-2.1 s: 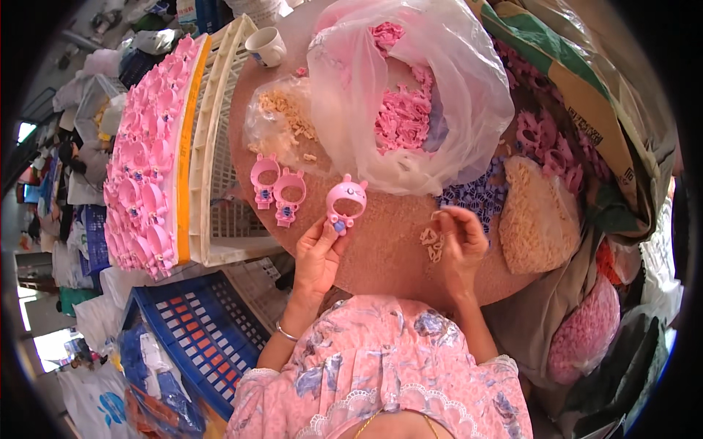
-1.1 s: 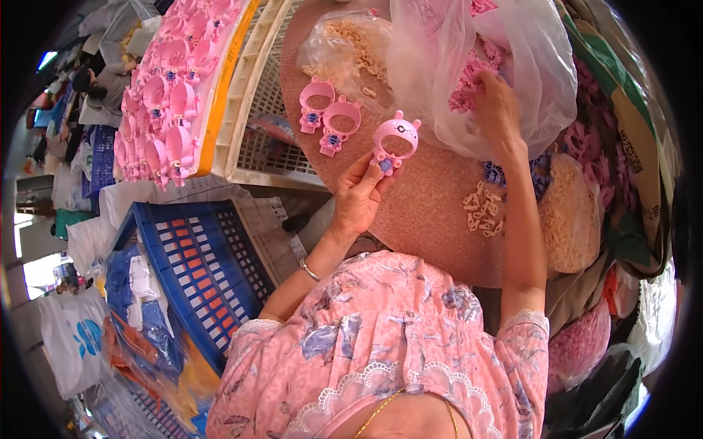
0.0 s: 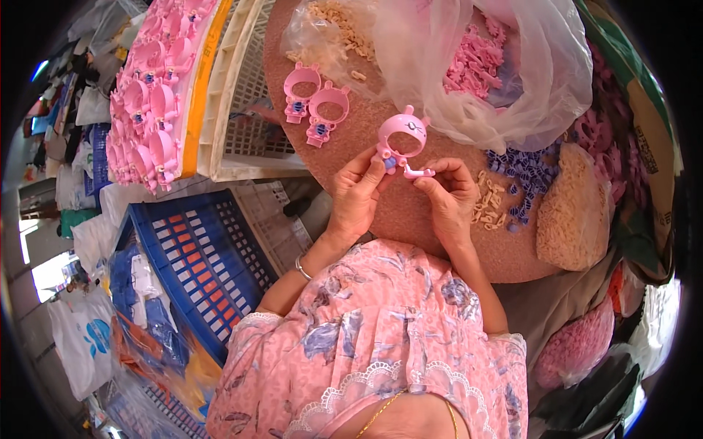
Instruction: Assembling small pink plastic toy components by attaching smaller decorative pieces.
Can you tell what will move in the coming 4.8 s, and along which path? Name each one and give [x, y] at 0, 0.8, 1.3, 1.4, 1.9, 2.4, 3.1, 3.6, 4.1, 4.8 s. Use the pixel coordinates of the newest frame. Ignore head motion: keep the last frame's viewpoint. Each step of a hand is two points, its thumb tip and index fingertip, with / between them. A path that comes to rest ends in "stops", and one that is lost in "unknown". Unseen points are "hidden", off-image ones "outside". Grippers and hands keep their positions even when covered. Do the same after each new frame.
pink bunny-shaped toy shell: [400, 139] [409, 150] [389, 144] [394, 144] [400, 143] [401, 151] [404, 165] [406, 167] [202, 98] [165, 10]
small pink toy arm piece: [418, 172] [421, 174] [403, 163] [408, 163] [413, 162] [412, 173] [410, 191] [408, 187] [222, 93] hidden
left hand: [376, 158]/[387, 143] [390, 174]/[388, 152] [370, 158]/[378, 147] [374, 157]/[381, 146] [375, 157]/[383, 146] [378, 162]/[389, 153] [390, 179]/[388, 163] [392, 176]/[404, 170] [203, 127]/[197, 104] [187, 20]/[166, 16]
right hand: [418, 178]/[429, 166] [420, 178]/[430, 166] [466, 99]/[465, 87] [469, 67]/[467, 60] [485, 68]/[478, 62] [418, 177]/[410, 166] [412, 178]/[422, 161] [423, 161]/[432, 120] [475, 183]/[489, 141] [495, 187]/[494, 168]

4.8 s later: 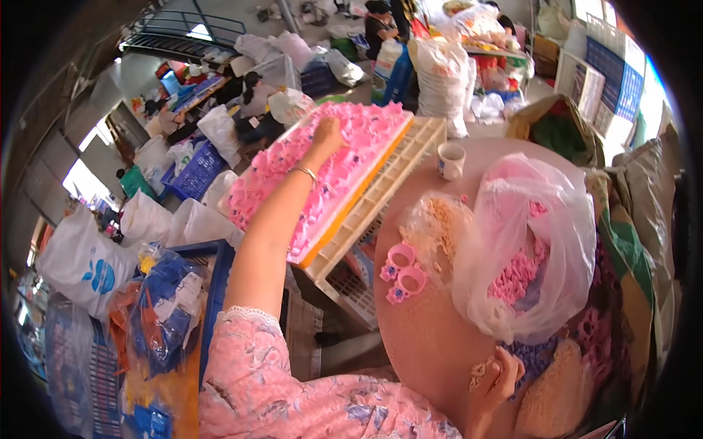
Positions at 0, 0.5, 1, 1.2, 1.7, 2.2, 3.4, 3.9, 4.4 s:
pink bunny-shaped toy shell: [408, 283] [408, 283] [408, 283] [408, 283] [435, 322] [443, 332] [453, 344] stops
small beige plastic clip: hidden hidden hidden hidden hidden [470, 362] [448, 356] [445, 356] [442, 357]
left hand: [344, 146]/[333, 129] [323, 116]/[320, 109] [393, 290]/[391, 272] [404, 309]/[395, 285] [416, 344]/[422, 321] [427, 349]/[430, 325] [433, 362]/[436, 344] stops
right hand: [497, 364]/[501, 352] [504, 372]/[505, 360] [499, 383]/[499, 375] [500, 385]/[500, 376] [487, 376]/[494, 369] [477, 369]/[477, 362] [447, 365]/[454, 356] [442, 364]/[453, 358] [439, 365]/[445, 362]

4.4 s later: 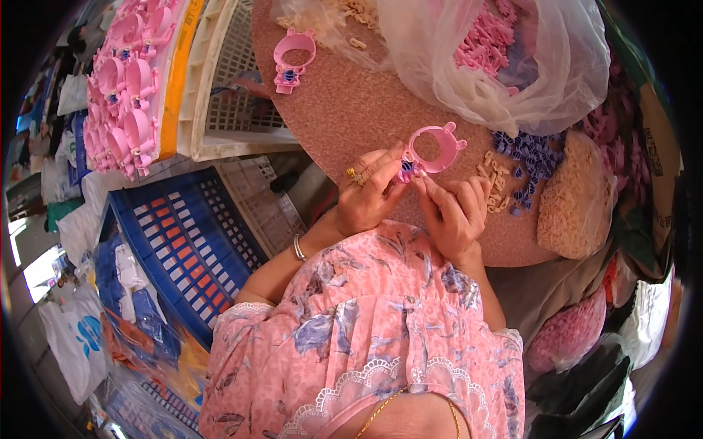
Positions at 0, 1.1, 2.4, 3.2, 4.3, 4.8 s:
left hand: [409, 179]/[402, 161] [406, 177]/[399, 162] [410, 182]/[397, 150] [406, 176]/[396, 146] [417, 190]/[407, 154] [400, 182]/[421, 159]
right hand: [420, 183]/[427, 179] [414, 183]/[427, 188] [438, 164]/[459, 138] [443, 183]/[439, 168] [457, 153]/[459, 145] [444, 156]/[445, 150]

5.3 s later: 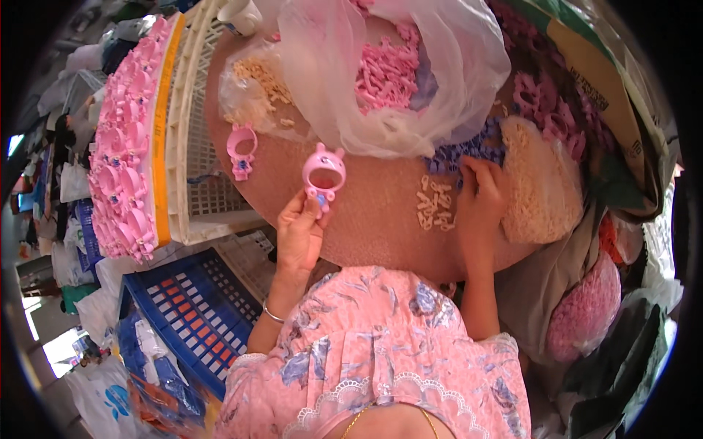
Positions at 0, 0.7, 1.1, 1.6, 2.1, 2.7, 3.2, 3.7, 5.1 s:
pink bunny-shaped toy shell: [323, 179] [308, 168] [325, 165] [334, 167] [340, 171] [351, 183] [332, 180] [328, 173] [355, 186]
small pink toy arm piece: hidden hidden [349, 187] [361, 195] [367, 201] [366, 200] [345, 196] [344, 182] [363, 210]
left hand: [313, 200]/[319, 184] [295, 184]/[302, 176] [311, 184]/[320, 171] [322, 186]/[328, 171] [330, 190]/[335, 175] [343, 203]/[339, 184] [318, 194]/[323, 180] [312, 188]/[320, 176] [333, 199]/[343, 188]
right hand: [470, 171]/[465, 160] [405, 93]/[405, 90] [361, 190]/[351, 183] [371, 197]/[360, 184] [369, 207]/[371, 197] [363, 207]/[369, 194] [393, 150]/[387, 133] [383, 96]/[384, 92] [372, 201]/[378, 189]

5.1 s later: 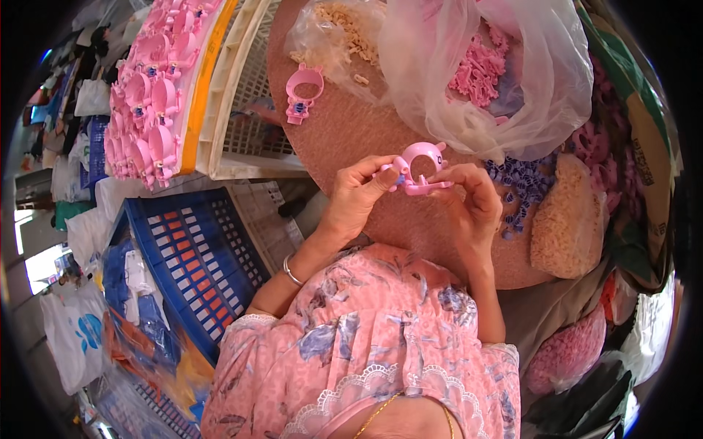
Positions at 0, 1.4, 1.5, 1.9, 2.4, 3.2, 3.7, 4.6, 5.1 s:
pink bunny-shaped toy shell: [416, 165] [318, 116] [206, 84] [127, 43] hidden hidden hidden hidden hidden
pink bunny-shaped toy shell: [303, 93] [303, 93] [303, 93] [303, 93] [303, 93] [371, 142] [410, 166] stops
small pink toy arm piece: [417, 191] [345, 131] [233, 73] hidden hidden hidden hidden hidden hidden
left hand: [393, 171]/[402, 162] [291, 139]/[303, 125] [200, 101]/[204, 86] [137, 40]/[130, 44] [157, 39]/[146, 28] [366, 168]/[340, 131] [402, 199]/[387, 153] [403, 198]/[384, 156] [402, 198]/[390, 156]
right hand: [433, 186]/[445, 175] [464, 171]/[487, 141] [480, 165]/[495, 139] [495, 176]/[505, 157] [499, 194]/[504, 179] [488, 211]/[493, 199] [474, 203]/[481, 197] [489, 197]/[492, 188] [455, 192]/[454, 176]

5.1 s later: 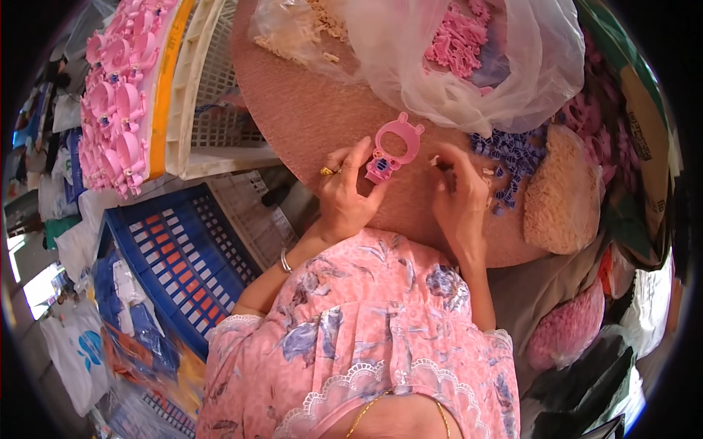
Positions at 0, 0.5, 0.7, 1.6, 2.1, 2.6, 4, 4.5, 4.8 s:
small beige plastic clip: [435, 160] [398, 167] [397, 167] [391, 169] [400, 173] [400, 176] [390, 166] hidden hidden
left hand: [384, 178]/[366, 135] [385, 180]/[368, 141] [384, 179]/[368, 144] [387, 184]/[362, 147] [393, 189]/[365, 148] [391, 187]/[371, 156] [386, 180]/[365, 143] [376, 182]/[375, 140] [375, 173]/[383, 140]
right hand: [439, 169]/[437, 152] [418, 180]/[405, 166] [417, 180]/[406, 170] [408, 176]/[403, 144] [418, 182]/[421, 164] [402, 180]/[411, 182] [412, 179]/[429, 158] [412, 165]/[426, 136] [416, 165]/[423, 138]

